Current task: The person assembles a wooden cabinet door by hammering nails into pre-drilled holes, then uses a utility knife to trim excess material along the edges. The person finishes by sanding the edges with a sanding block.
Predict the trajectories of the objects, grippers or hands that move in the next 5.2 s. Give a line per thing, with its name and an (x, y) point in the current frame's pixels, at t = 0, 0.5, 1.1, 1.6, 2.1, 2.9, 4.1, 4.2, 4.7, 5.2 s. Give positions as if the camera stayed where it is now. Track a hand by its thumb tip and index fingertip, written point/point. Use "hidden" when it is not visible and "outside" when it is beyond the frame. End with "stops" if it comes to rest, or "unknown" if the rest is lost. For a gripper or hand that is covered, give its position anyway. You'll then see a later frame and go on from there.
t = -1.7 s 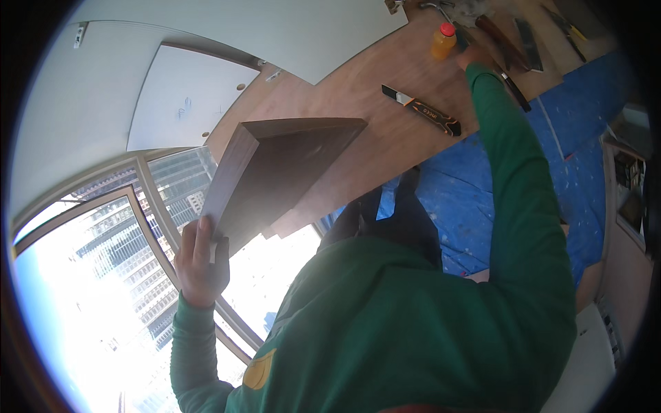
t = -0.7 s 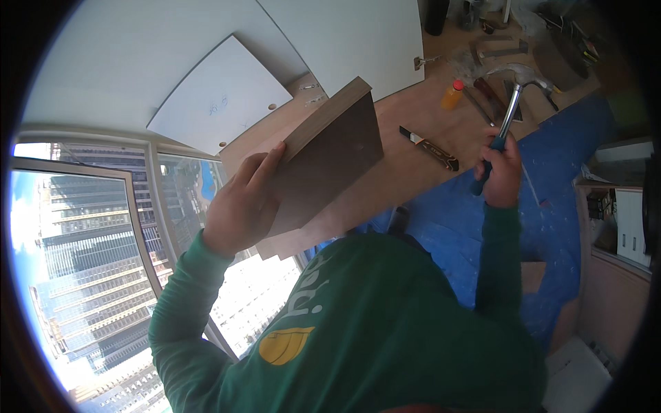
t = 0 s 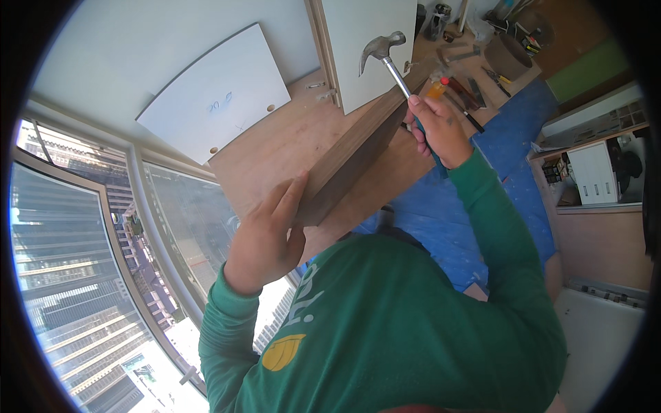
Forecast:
brown and white cabinet door panel: (359, 147) (358, 162) (357, 163) (357, 166) (364, 168) (362, 171) (357, 164) (357, 164) (352, 159) (346, 154)
claw hammer with teal handle: (403, 88) (411, 97) (295, 205) (264, 270) (287, 242) (446, 87) (411, 94) (388, 110) (416, 85) (283, 202)
left hand: (291, 229)/(302, 168) (320, 222)/(319, 186) (321, 221)/(322, 189) (335, 221)/(328, 186) (333, 230)/(329, 195) (339, 236)/(333, 199) (316, 223)/(318, 191) (317, 222)/(319, 191) (312, 220)/(312, 182) (324, 220)/(314, 184)
right hand: (414, 95)/(413, 121) (423, 100)/(429, 128) (332, 215)/(357, 234) (306, 273)/(334, 274) (326, 253)/(351, 260) (457, 91)/(464, 119) (428, 99)/(440, 132) (409, 122)/(424, 154) (429, 95)/(441, 128) (328, 217)/(349, 236)

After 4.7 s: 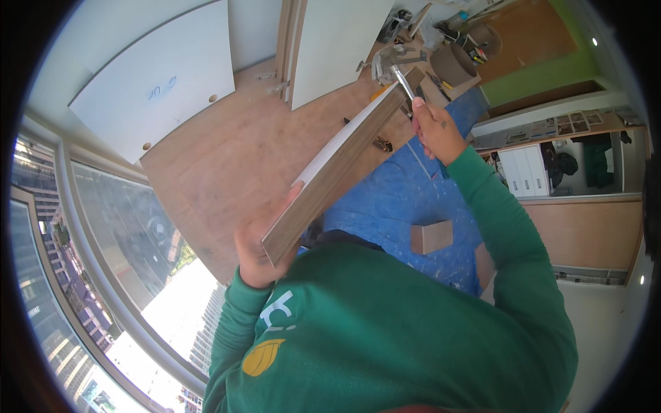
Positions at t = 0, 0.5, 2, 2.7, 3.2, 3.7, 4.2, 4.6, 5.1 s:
brown and white cabinet door panel: (339, 163) (336, 158) (337, 170) (345, 161) (345, 163) (325, 170) (324, 169) (320, 179) (326, 176)
claw hammer with teal handle: (407, 93) (298, 210) (407, 111) (424, 74) (425, 92) (365, 138) (285, 232) (381, 140) (402, 124)
left hand: (289, 230)/(296, 188) (303, 229)/(299, 191) (305, 235)/(312, 197) (310, 233)/(307, 197) (307, 233)/(306, 195) (304, 232)/(302, 191) (307, 226)/(300, 190) (311, 229)/(307, 192) (307, 230)/(309, 195)
right hand: (411, 103)/(415, 135) (327, 229)/(340, 246) (418, 126)/(421, 155) (431, 82)/(430, 111) (427, 104)/(428, 136) (373, 167)/(383, 198) (313, 255)/(336, 266) (394, 160)/(400, 190) (423, 146)/(422, 171)

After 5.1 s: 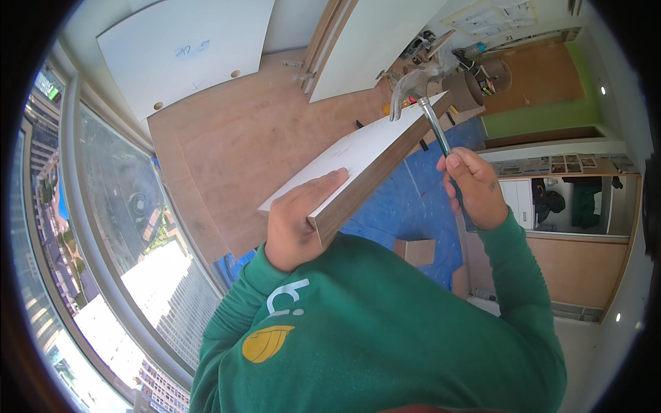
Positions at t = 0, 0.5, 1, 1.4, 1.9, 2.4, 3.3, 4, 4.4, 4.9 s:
brown and white cabinet door panel: (362, 160) (369, 160) (372, 159) (379, 153) (380, 160) (374, 156) (373, 150) (374, 147) (357, 146) (353, 139)
claw hammer with teal handle: (436, 129) (327, 212) (458, 114) (502, 114) (479, 137) (485, 135) (402, 193) (391, 200) (427, 153) (418, 158)
left hand: (329, 210)/(344, 173) (342, 217)/(347, 181) (343, 219)/(348, 181) (321, 213)/(336, 182) (317, 215)/(333, 182) (317, 211)/(325, 175) (315, 204)/(326, 171) (320, 206)/(330, 163) (308, 200)/(315, 163) (287, 203)/(281, 169)
right hand: (452, 151)/(445, 174) (364, 231)/(383, 248) (461, 118)/(461, 142) (492, 117)/(483, 127) (482, 144)/(474, 160) (476, 155)/(467, 172) (423, 215)/(438, 223) (415, 229)/(429, 230) (439, 185)/(440, 201) (412, 168)/(412, 173)

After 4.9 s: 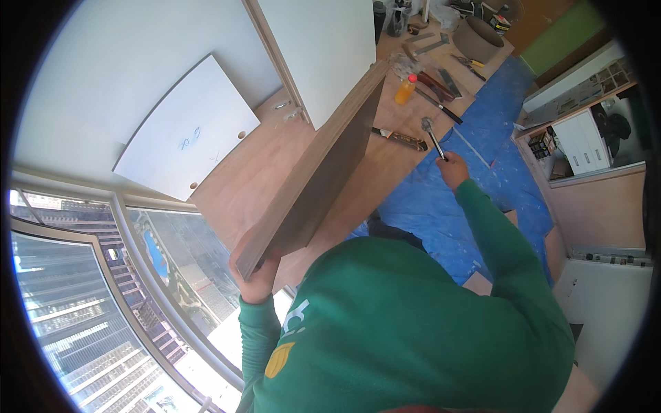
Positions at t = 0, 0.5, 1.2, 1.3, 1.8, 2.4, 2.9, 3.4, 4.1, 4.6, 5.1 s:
brown and white cabinet door panel: (322, 173) (311, 176) (308, 182) (311, 185) (365, 187) (372, 198) (371, 191) (369, 193) (369, 187) (374, 163) (366, 161)
claw hammer with teal handle: (437, 145) (408, 122) (415, 124) stops
left hand: (275, 254)/(262, 229) (229, 283)/(219, 258) (227, 274)/(231, 259) (228, 285)/(233, 266) (291, 313)/(281, 288) (310, 324)/(294, 297) (308, 321)/(292, 294) (302, 320)/(288, 293) (293, 315)/(281, 288) (273, 312)/(270, 283) (261, 306)/(268, 277)
right hand: (436, 157)/(439, 162) (416, 130)/(416, 125) (400, 133)/(400, 126) (393, 138)/(391, 130) (395, 147)/(381, 133) (401, 157)/(387, 147) (400, 149)/(386, 134) (398, 147)/(384, 134) (397, 149)/(380, 133) (420, 85)/(400, 105) (399, 80)/(390, 102)

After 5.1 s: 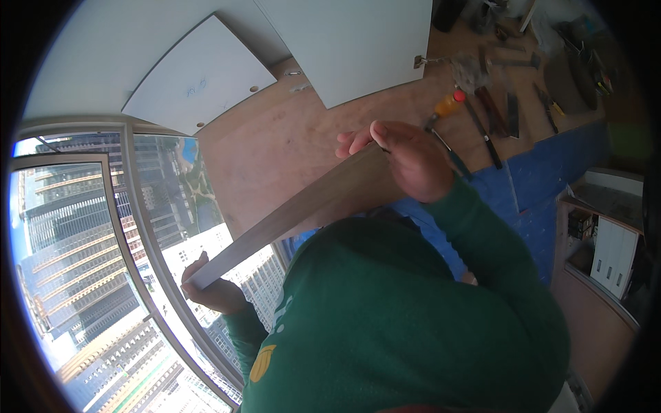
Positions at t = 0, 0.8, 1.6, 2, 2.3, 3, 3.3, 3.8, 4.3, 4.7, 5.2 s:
brown and white cabinet door panel: (297, 210) (288, 210) (224, 237) (211, 221) (190, 141) (199, 156) (246, 148) (284, 193) (289, 195) (287, 199) (307, 185)
left hand: (179, 289)/(197, 263) (185, 284)/(198, 266) (236, 242)/(215, 232) (270, 239)/(262, 233) (231, 218)/(228, 196) (113, 214)/(95, 203) (158, 194)/(126, 165) (219, 226)/(208, 195) (229, 232)/(219, 206) (236, 242)/(229, 220) (256, 200)/(274, 155)
right hand: (376, 125)/(352, 151) (388, 188)/(358, 131) (241, 240)/(219, 222) (218, 197)/(198, 175) (116, 157)/(108, 83) (395, 97)/(375, 85) (352, 146)/(339, 146) (363, 204)/(361, 198) (418, 164)/(425, 153) (414, 160)/(420, 147) (407, 172)/(407, 164)

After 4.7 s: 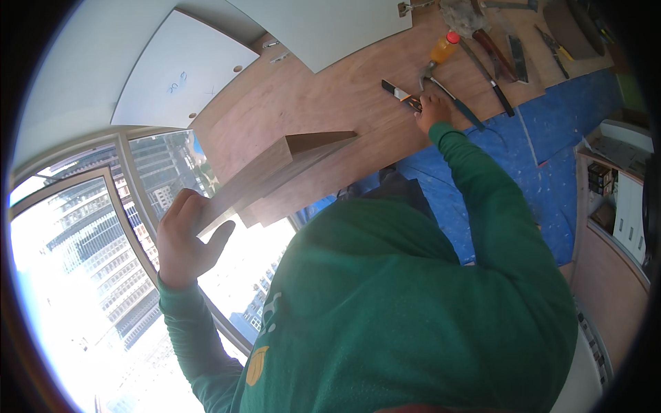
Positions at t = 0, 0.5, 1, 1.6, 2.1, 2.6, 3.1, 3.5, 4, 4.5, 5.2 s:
brown and white cabinet door panel: (271, 170) (286, 152) (295, 157) (303, 153) (305, 154) (309, 150) (309, 146) (313, 149) stops
black and orange utility knife: (407, 98) (406, 111) (381, 154) (373, 156) (370, 152) (369, 153) (375, 164) (371, 159) (369, 151) (369, 151) (376, 162)
left hand: (223, 225)/(212, 204) (234, 177)/(243, 126) (230, 189)/(250, 129) (250, 176)/(288, 113) (252, 181)/(293, 119) (254, 179)/(292, 110) (258, 179)/(296, 117) (256, 188)/(301, 127) (257, 188)/(301, 128) (255, 187)/(301, 124) (258, 193)/(308, 130)
right hand: (418, 114)/(422, 99) (411, 127)/(410, 118) (383, 165)/(381, 153) (376, 168)/(376, 156) (374, 165)/(374, 153) (374, 166)/(374, 155) (380, 177)/(380, 165) (372, 170)/(372, 161) (370, 159)/(370, 156) (372, 161)/(370, 159) (378, 169)/(377, 165)

